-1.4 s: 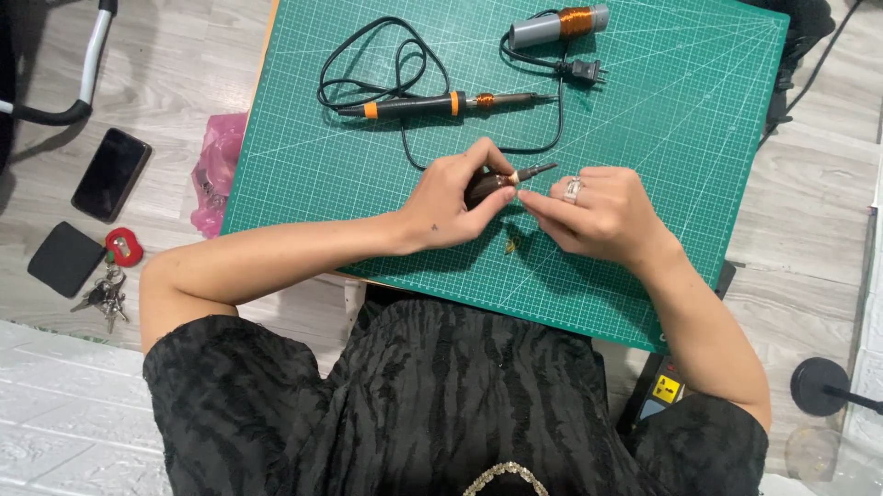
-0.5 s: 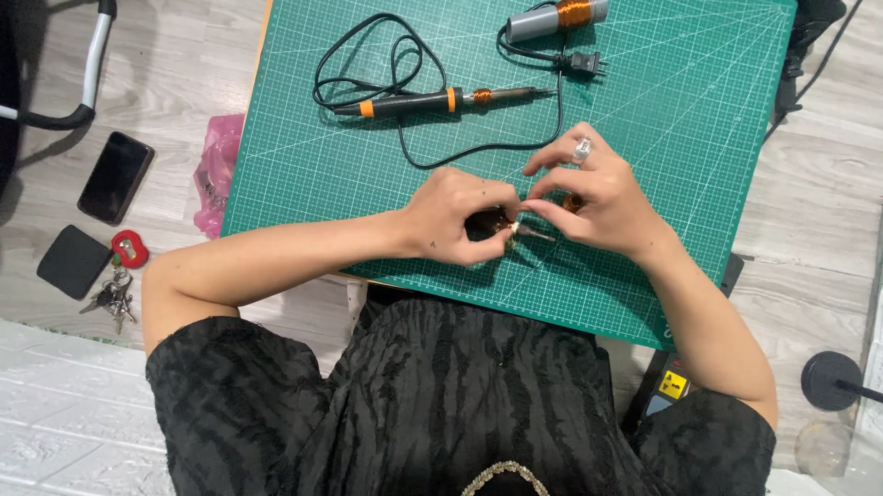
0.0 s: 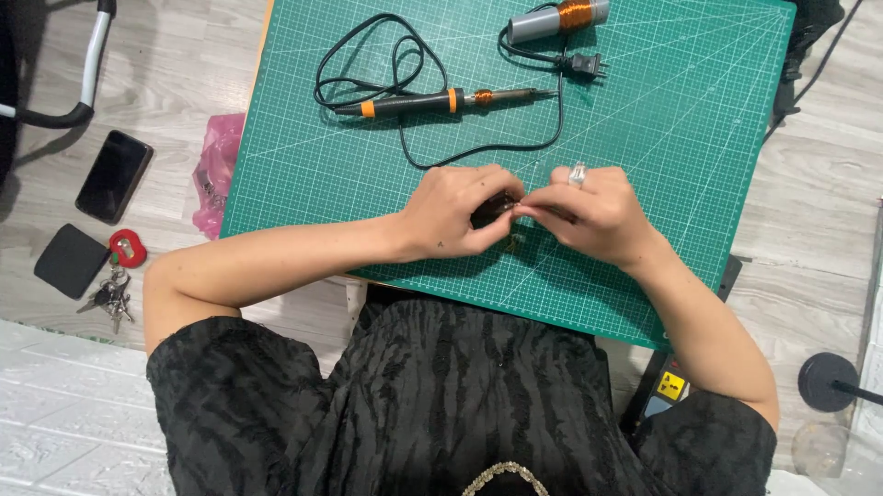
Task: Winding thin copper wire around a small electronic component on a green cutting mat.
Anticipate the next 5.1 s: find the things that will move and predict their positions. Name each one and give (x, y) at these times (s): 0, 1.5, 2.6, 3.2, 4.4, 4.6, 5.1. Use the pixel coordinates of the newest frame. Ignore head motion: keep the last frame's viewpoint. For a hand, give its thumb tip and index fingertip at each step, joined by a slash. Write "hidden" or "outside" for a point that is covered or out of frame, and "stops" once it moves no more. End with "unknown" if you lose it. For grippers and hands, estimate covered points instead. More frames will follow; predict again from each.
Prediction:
dark-handled screwdriver with copper winding: (499, 205) (506, 211) (509, 208) (508, 189) (516, 207) (515, 208) (505, 172)
left hand: (513, 211)/(521, 199) (515, 216)/(528, 176) (520, 218)/(529, 189) (523, 197)/(524, 186) (525, 227)/(534, 178) (523, 229)/(538, 179) (518, 185)/(518, 163)
right hand: (520, 201)/(524, 203) (532, 172)/(538, 178) (538, 174)/(533, 177) (533, 196)/(537, 200) (540, 167)/(552, 172) (540, 171)/(551, 179) (536, 185)/(543, 193)

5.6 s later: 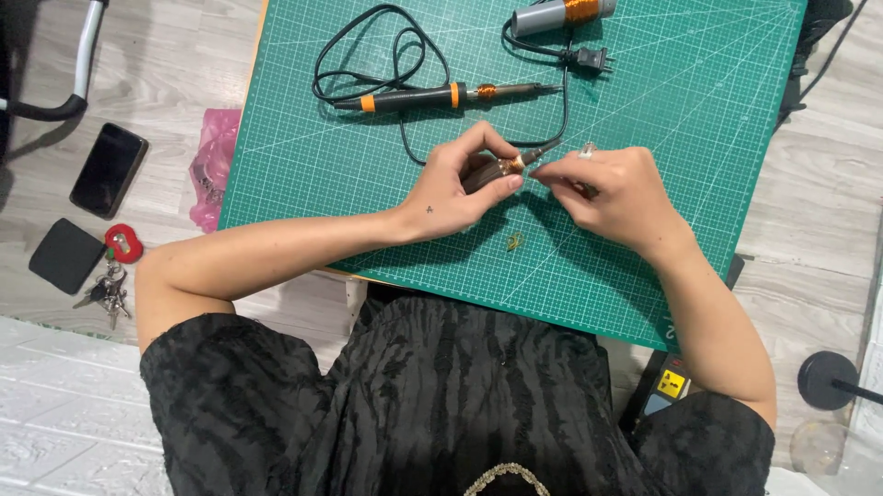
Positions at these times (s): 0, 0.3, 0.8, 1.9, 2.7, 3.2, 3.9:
dark-handled screwdriver with copper winding: (505, 168) (516, 204) (517, 209) (501, 162) (508, 213) (507, 195) (506, 165)
left hand: (518, 178)/(517, 156) (529, 210)/(534, 197) (530, 221)/(539, 204) (510, 166)/(515, 152) (519, 218)/(523, 206) (520, 194)/(522, 187) (501, 160)/(515, 155)
right hand: (550, 171)/(542, 179) (547, 165)/(548, 168) (542, 190)/(559, 192) (548, 170)/(536, 177) (534, 177)/(545, 184) (532, 203)/(539, 207) (542, 182)/(522, 184)

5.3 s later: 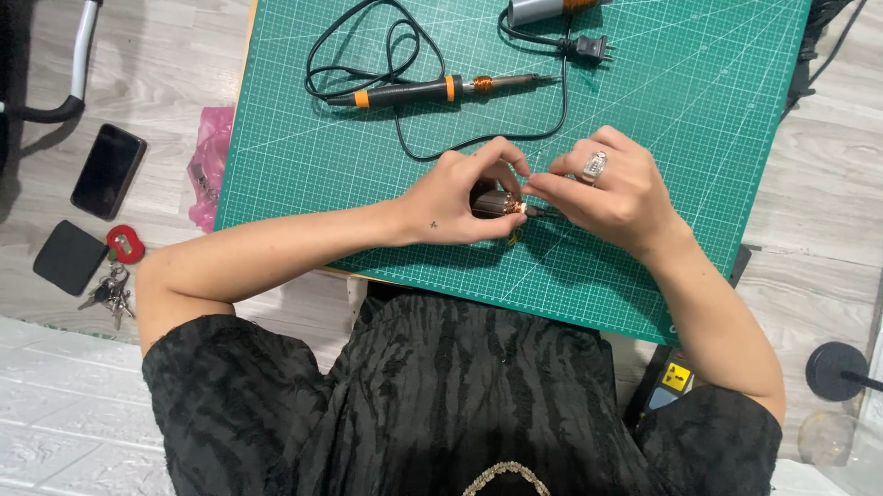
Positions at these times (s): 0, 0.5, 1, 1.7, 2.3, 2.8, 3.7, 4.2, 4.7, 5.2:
dark-handled screwdriver with copper winding: (506, 205) (507, 210) (503, 204) (496, 166) (484, 137) (476, 128) (483, 134) (482, 141) (482, 163) (486, 173)
small coil of thin copper wire: hidden hidden hidden (523, 225) (527, 225) (556, 223) (548, 226) stops
left hand: (524, 219)/(527, 177) (515, 224)/(528, 180) (517, 213)/(520, 199) (510, 167)/(510, 153) (497, 143)/(499, 129) (495, 132)/(479, 123) (499, 137)/(484, 136) (503, 141)/(487, 140) (501, 139)/(503, 147) (507, 151)/(506, 165)
right hand: (527, 178)/(539, 185) (526, 183)/(538, 187) (531, 188)/(540, 201) (525, 182)/(521, 186) (532, 178)/(519, 151) (538, 165)/(519, 164) (527, 172)/(518, 153) (521, 184)/(526, 174) (522, 179)/(520, 180) (529, 178)/(524, 188)

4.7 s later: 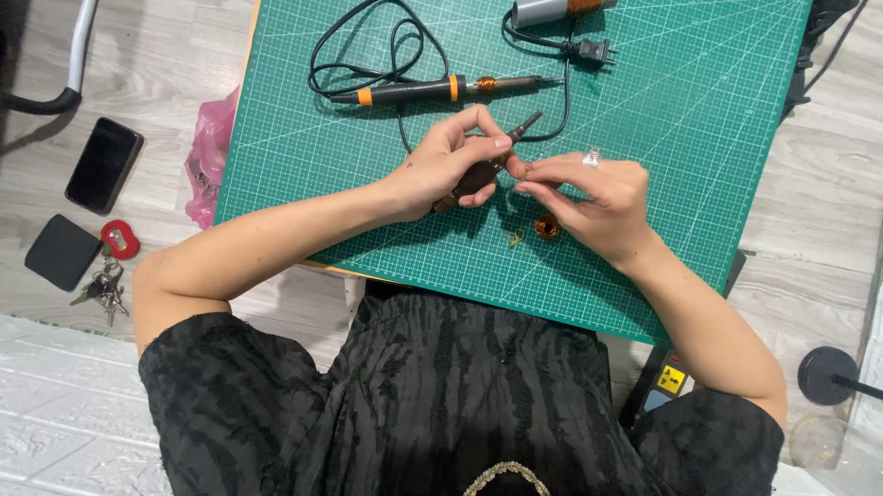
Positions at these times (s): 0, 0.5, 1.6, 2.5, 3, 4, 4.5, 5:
dark-handled screwdriver with copper winding: (487, 163) (491, 173) (488, 155) (492, 146) (495, 154) (499, 198) (499, 185) (501, 185)
small coil of thin copper wire: (548, 227) (548, 227) (562, 223) (561, 219) (550, 212) (552, 216) (519, 228) (517, 229)
left hand: (507, 139)/(508, 147) (513, 150)/(511, 165) (509, 155)/(501, 149) (508, 141)/(493, 142) (509, 153)/(503, 149) (519, 178)/(517, 188) (512, 162)/(514, 169) (514, 161)/(515, 170)
right hand: (527, 179)/(525, 180) (533, 179)/(528, 188) (529, 176)/(528, 162) (542, 168)/(533, 154) (557, 157)/(543, 129) (539, 175)/(541, 156) (542, 155)/(561, 150) (544, 167)/(565, 165)

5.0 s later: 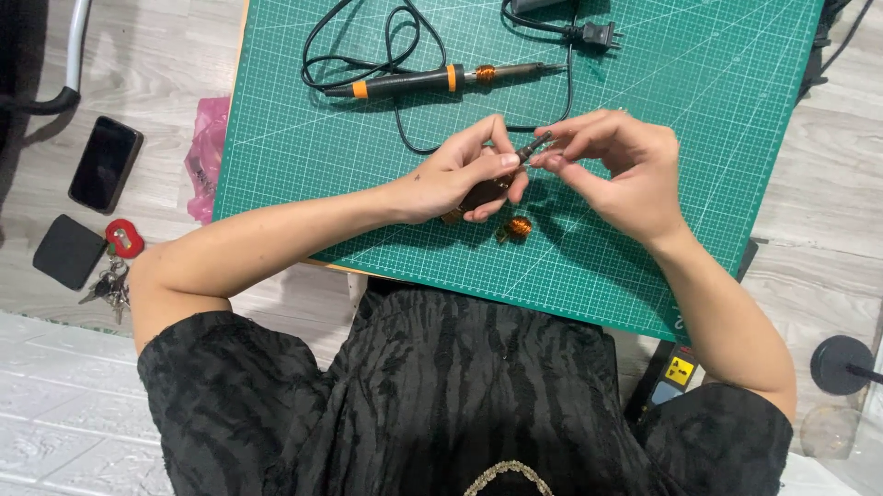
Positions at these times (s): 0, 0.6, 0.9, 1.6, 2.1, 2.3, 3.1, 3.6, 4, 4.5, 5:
dark-handled screwdriver with copper winding: (499, 179) (496, 174) (496, 168) (497, 169) (496, 169) (497, 169) (498, 173) (493, 163) (495, 166) (503, 179) (500, 176)
left hand: (512, 154)/(514, 163) (513, 152)/(502, 160) (509, 144)/(502, 151) (511, 145)/(511, 151) (511, 147)/(513, 154) (511, 147)/(513, 154) (512, 151)/(515, 158) (509, 137)/(501, 147) (511, 142)/(513, 150) (517, 161)/(517, 163) (513, 155)/(512, 161)
right hand: (544, 160)/(566, 157) (547, 169)/(566, 113) (549, 165)/(563, 119) (551, 184)/(566, 138) (543, 189)/(557, 138) (543, 179)/(557, 144) (555, 178)/(574, 135) (552, 133)/(560, 136) (547, 145)/(545, 145) (563, 148)/(554, 135) (570, 129)/(554, 119)

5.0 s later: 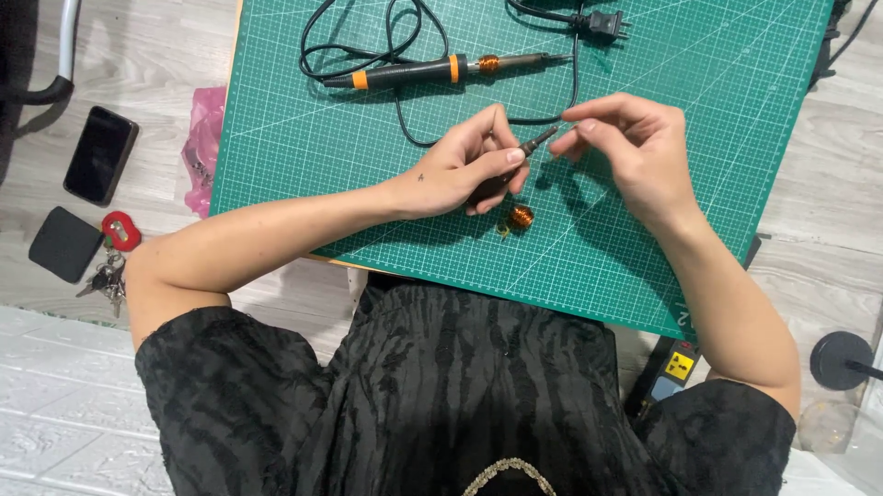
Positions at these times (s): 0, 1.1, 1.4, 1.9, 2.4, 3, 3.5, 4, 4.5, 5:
dark-handled screwdriver with copper winding: (505, 171) (506, 172) (505, 171) (498, 159) (502, 166) (497, 157) (496, 153) stops
left hand: (518, 150)/(517, 156) (521, 155)/(522, 157) (518, 154)/(516, 156) (514, 141)/(501, 148) (517, 153)/(505, 156) (508, 138)/(509, 141) (510, 135)/(497, 142) (510, 133)/(511, 136) (510, 137)/(511, 139) (508, 130)/(507, 133)
right hand: (577, 123)/(561, 112) (575, 146)/(573, 132) (586, 143)/(579, 133) (559, 146)/(561, 130) (586, 140)/(578, 134) (572, 153)/(575, 124) (570, 134)/(571, 115) (585, 145)/(581, 131) (582, 157)/(594, 111) (602, 131)/(594, 125)

